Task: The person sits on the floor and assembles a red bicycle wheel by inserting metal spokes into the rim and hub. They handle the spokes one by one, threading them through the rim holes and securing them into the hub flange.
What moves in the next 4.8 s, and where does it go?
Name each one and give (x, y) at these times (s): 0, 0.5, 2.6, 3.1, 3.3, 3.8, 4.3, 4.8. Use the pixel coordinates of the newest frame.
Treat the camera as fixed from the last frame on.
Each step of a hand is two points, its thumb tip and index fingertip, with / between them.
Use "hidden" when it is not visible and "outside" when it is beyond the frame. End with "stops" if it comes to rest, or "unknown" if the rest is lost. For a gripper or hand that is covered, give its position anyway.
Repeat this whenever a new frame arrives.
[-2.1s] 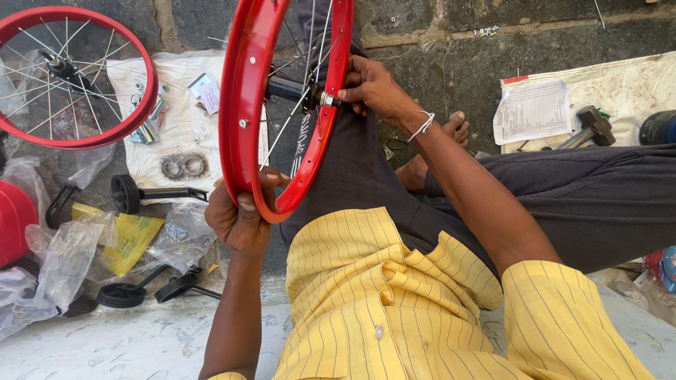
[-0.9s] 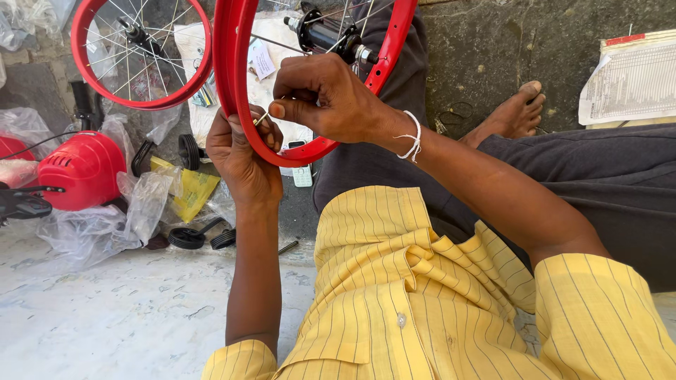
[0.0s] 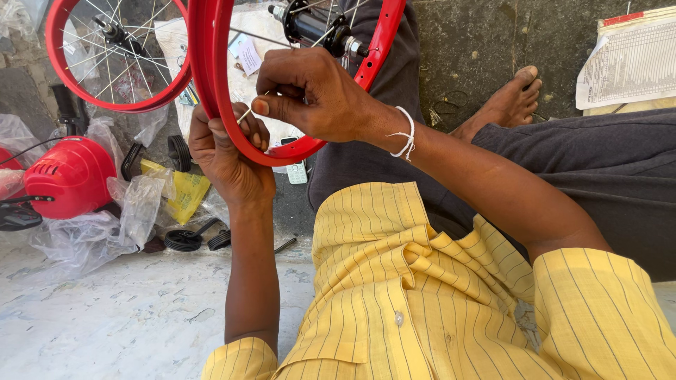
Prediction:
red bicycle wheel with black hub: (299, 37) (302, 29) (306, 21) (303, 23) (304, 26) (307, 30) (303, 19) (305, 23)
left hand: (214, 127)/(226, 116) (226, 125)/(228, 92) (221, 114)/(224, 76) (230, 115)/(225, 77) (229, 111)/(227, 74) (239, 112)/(237, 75) (219, 112)/(226, 78) (226, 115)/(233, 82)
right hand: (252, 111)/(270, 104) (241, 116)/(227, 99) unknown

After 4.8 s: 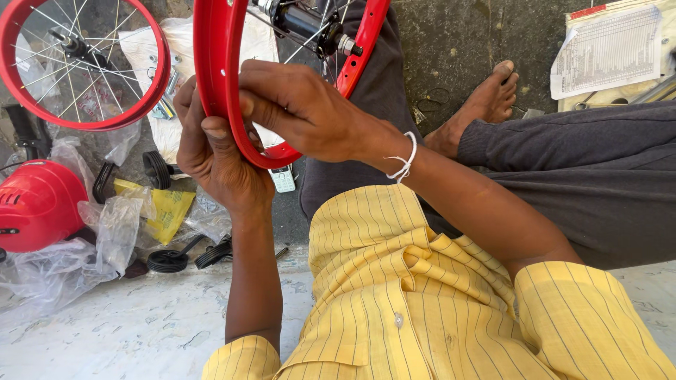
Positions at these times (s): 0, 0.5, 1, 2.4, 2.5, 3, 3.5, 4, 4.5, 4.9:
red bicycle wheel with black hub: (293, 30) (299, 31) (310, 68) outside outside outside outside outside outside (306, 4)
metal spoke: hidden hidden hidden hidden (355, 38) (356, 24) (341, 42) (328, 40) (321, 34) (314, 28)
left hand: (215, 129)/(220, 93) (234, 111)/(223, 76) (266, 55)/(259, 23) (330, 96)/(292, 60) (353, 81)/(309, 62) (364, 94)/(324, 71) (362, 117)/(320, 83) (358, 106)/(241, 26) (319, 76)/outside (329, 21)/outside
right hand: (241, 121)/(223, 91) (311, 93)/(294, 65) (243, 1)/outside unknown

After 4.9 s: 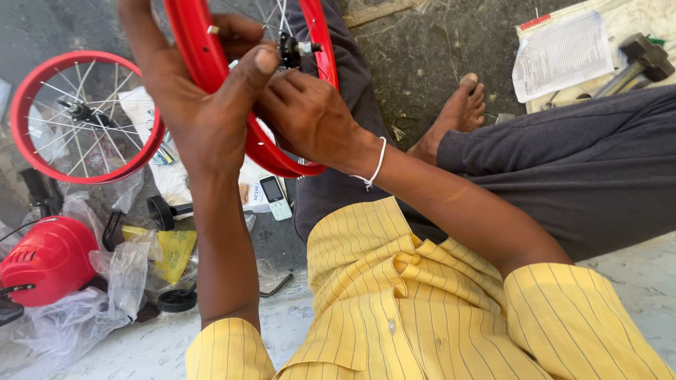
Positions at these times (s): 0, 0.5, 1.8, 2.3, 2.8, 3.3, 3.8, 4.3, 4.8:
red bicycle wheel with black hub: (256, 61) (260, 61) (268, 56) (238, 39) (228, 23) (240, 47) (222, 76) (223, 81) (226, 80)
metal spoke: (266, 79) (253, 75) hidden hidden hidden hidden hidden hidden hidden
small metal spoke nipple: hidden hidden hidden hidden hidden hidden (195, 126) (214, 132) (225, 121)
left hand: (274, 76)/outside (290, 113)/(168, 25) (326, 129)/(281, 97) (316, 124)/(263, 93) (310, 116)/(264, 80) (307, 131)/(257, 89) (304, 137)/(240, 87) stops
right hand: (268, 111)/(258, 96) (271, 75)/(278, 59) (283, 94)/(286, 86) outside outside outside (216, 117)/(152, 86) (225, 125)/(199, 117) (240, 124)/(217, 107)

